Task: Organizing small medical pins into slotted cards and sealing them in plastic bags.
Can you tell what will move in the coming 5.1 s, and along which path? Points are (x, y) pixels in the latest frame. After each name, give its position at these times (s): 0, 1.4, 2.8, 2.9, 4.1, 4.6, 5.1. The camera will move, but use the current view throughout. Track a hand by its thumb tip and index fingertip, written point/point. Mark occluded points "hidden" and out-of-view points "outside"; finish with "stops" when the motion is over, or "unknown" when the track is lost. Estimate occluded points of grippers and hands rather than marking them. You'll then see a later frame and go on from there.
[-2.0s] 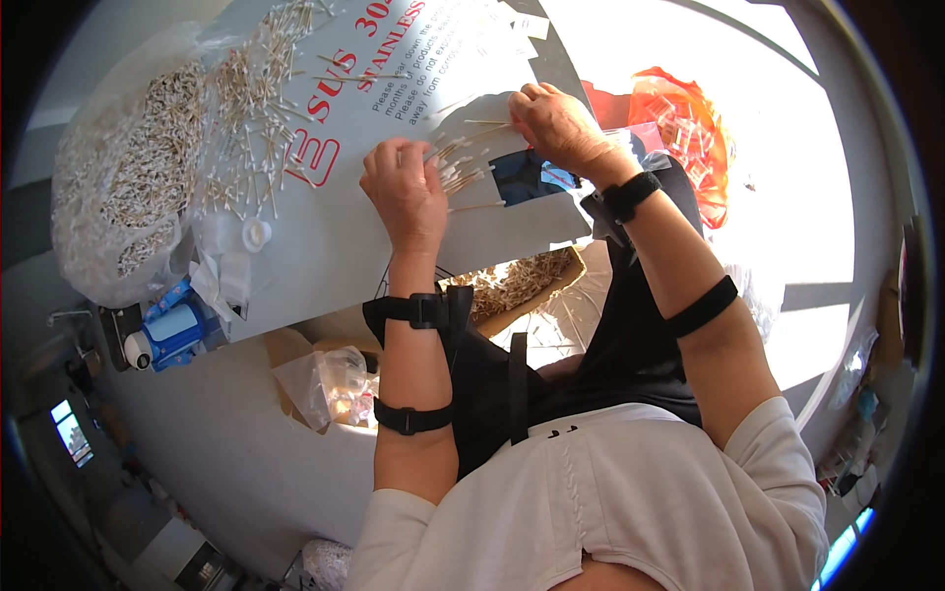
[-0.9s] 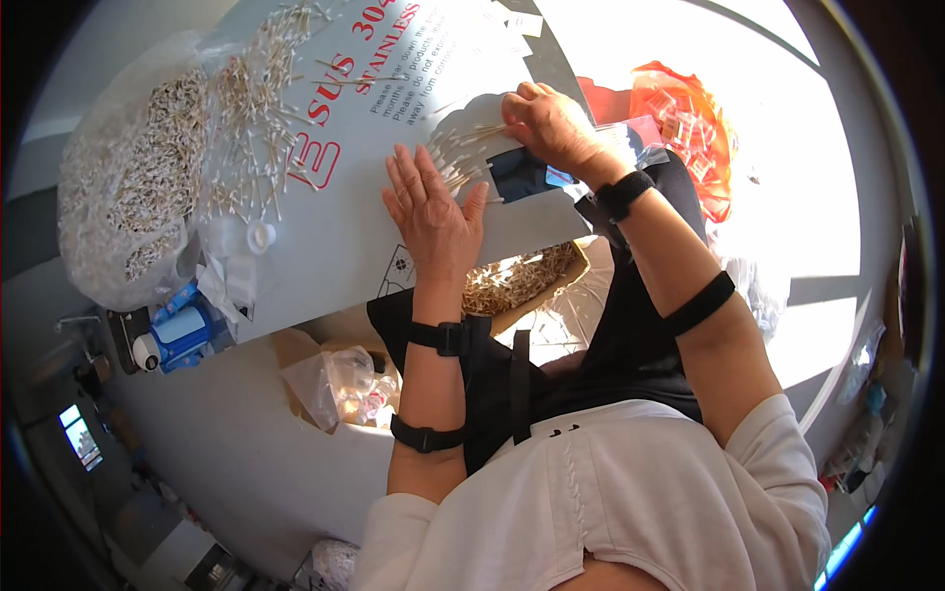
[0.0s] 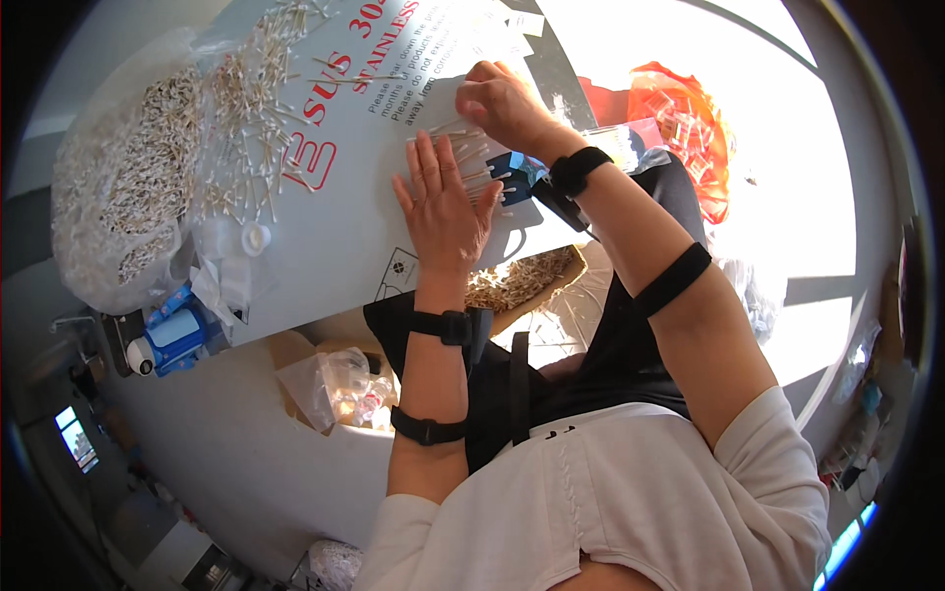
left hand: (497, 183)/(445, 139) (435, 188)/(397, 166) (435, 151)/(438, 145) (443, 154)/(444, 146) (421, 128)/(396, 103) (441, 161)/(442, 150) (443, 162)/(438, 155)
right hand: (466, 108)/(466, 105) (503, 176)/(504, 146) (471, 108)/(475, 109) (473, 111)/(475, 111) (473, 108)/(460, 91) (490, 118)/(486, 114) (492, 117)/(488, 114)

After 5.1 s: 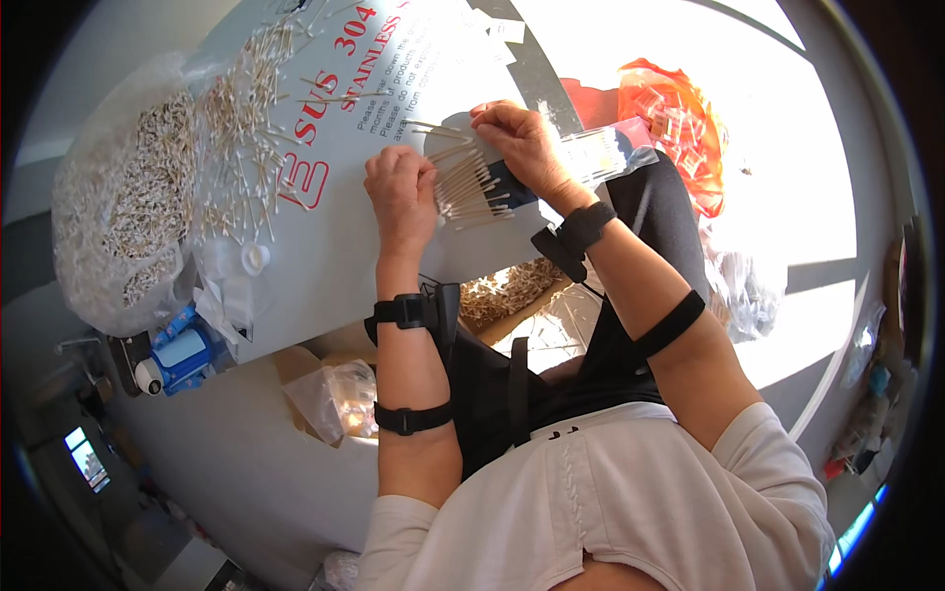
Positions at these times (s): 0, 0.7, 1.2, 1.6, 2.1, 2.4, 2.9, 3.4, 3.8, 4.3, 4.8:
left hand: (433, 174)/(428, 168) (425, 145)/(421, 115) (434, 159)/(431, 140) (471, 178)/(433, 138) (482, 182)/(433, 144) (485, 181)/(433, 143) (484, 181)/(433, 143) (415, 168)/(378, 146) (396, 170)/(383, 143) (440, 195)/(409, 173) (447, 202)/(430, 192)
right hand: (478, 127)/(475, 124) (473, 133)/(469, 127) (471, 131)/(472, 129) (492, 138)/(484, 121) (483, 144)/(482, 145) (479, 141)/(481, 139) (476, 138)/(476, 136) (493, 123)/(484, 101) (493, 129)/(479, 110) (495, 145)/(490, 126) (489, 188)/(490, 186)

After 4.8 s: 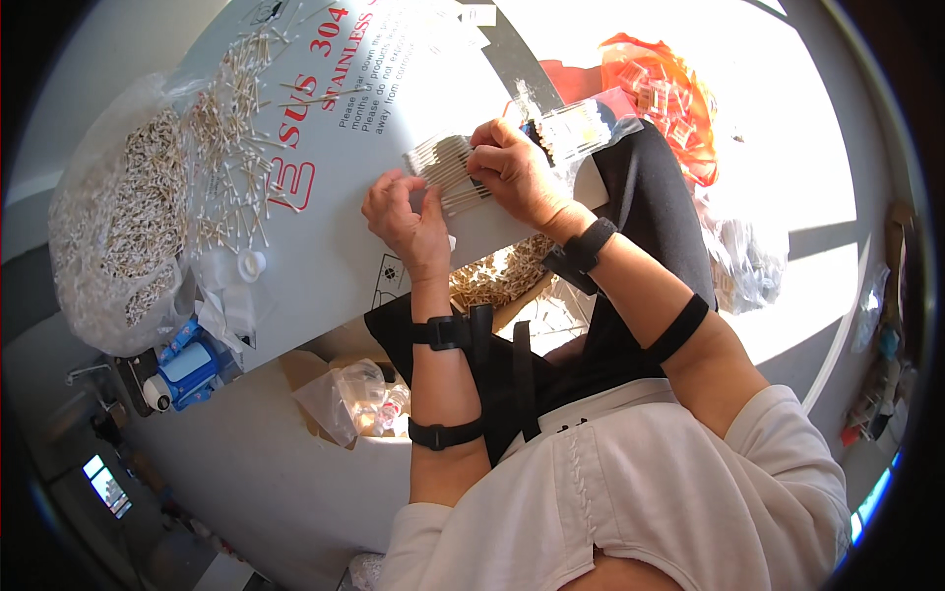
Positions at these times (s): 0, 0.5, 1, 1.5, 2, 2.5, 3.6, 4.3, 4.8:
left hand: (436, 191)/(418, 182) (396, 177)/(368, 161) (403, 154)/(373, 133) (423, 166)/(400, 149) (425, 204)/(418, 198) (436, 220)/(428, 212) (448, 226)/(440, 216) (455, 229)/(446, 222) (466, 218)/(449, 189)
right hand: (476, 172)/(476, 170) (478, 139)/(472, 114) (468, 99)/(454, 85) (496, 115)/(484, 112) (610, 585)/(631, 568) outside outside (698, 428)/(738, 429) (519, 199)/(533, 194)

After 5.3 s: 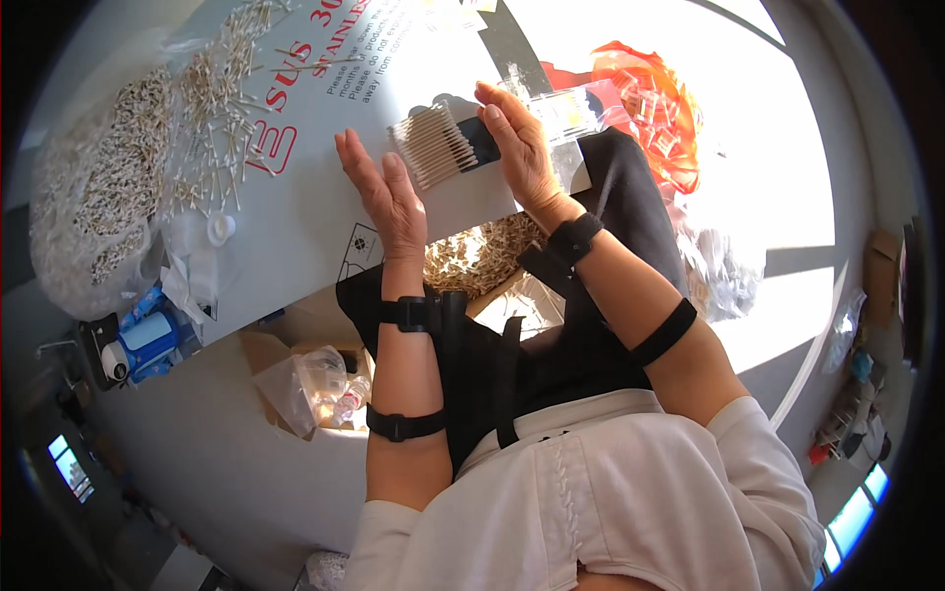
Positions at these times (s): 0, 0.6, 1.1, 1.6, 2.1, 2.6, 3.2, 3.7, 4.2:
left hand: (407, 150)/(356, 127) (415, 131)/(386, 100) (531, 331)/(538, 261) (474, 444)/(482, 384) (412, 573)/(456, 533) outside (373, 571)/outside (374, 544)/outside (522, 467)/outside
right hand: (481, 112)/(474, 94) (457, 104)/(456, 92) (470, 134)/(482, 134) (473, 122)/(488, 125) (475, 125)/(492, 132) (473, 133)/(489, 139) stops

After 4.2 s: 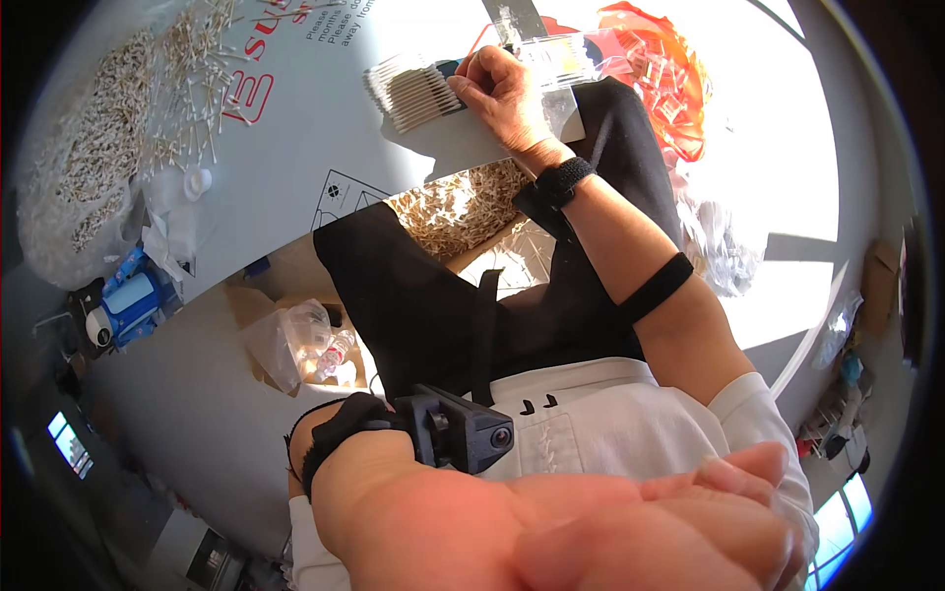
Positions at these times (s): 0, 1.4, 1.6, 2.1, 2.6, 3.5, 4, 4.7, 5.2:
left hand: (423, 491)/outside (342, 142)/(330, 133) (340, 143)/(329, 136) (428, 134)/(368, 92) (341, 72)/(315, 63) (380, 85)/(338, 57) (454, 139)/(403, 79) unknown
right hand: (450, 80)/(470, 85) (518, 513)/(526, 504) (610, 452)/(608, 445) (480, 108)/(473, 85) (441, 36)/(441, 11) (460, 40)/(454, 27) (474, 106)/(468, 96) stops

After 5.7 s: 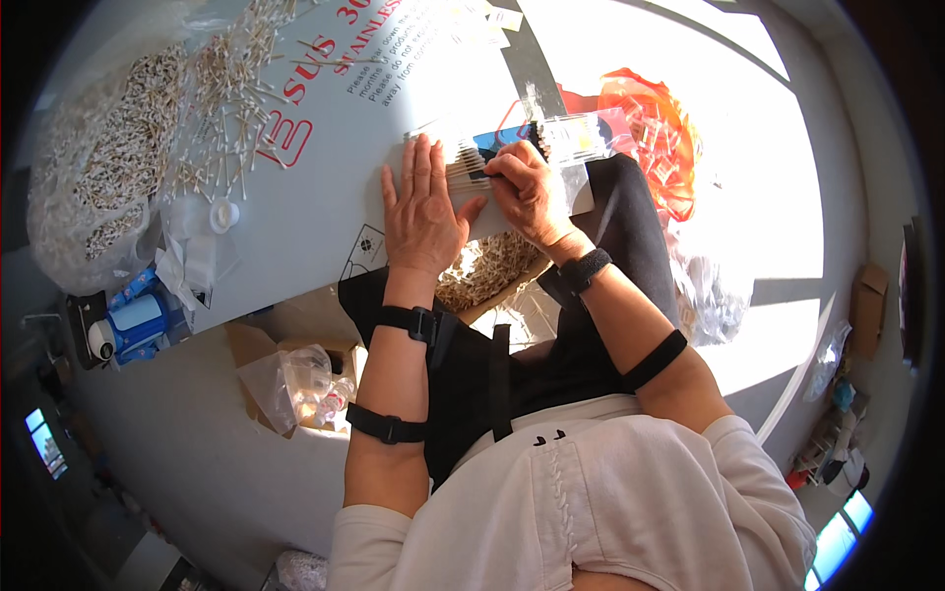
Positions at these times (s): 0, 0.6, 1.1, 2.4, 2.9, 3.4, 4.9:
right hand: (493, 178)/(489, 170) (489, 175)/(486, 167) (486, 166)/(481, 154) (479, 151)/(473, 138) (476, 151)/(473, 144) (478, 147)/(470, 126) (484, 184)/(465, 151)

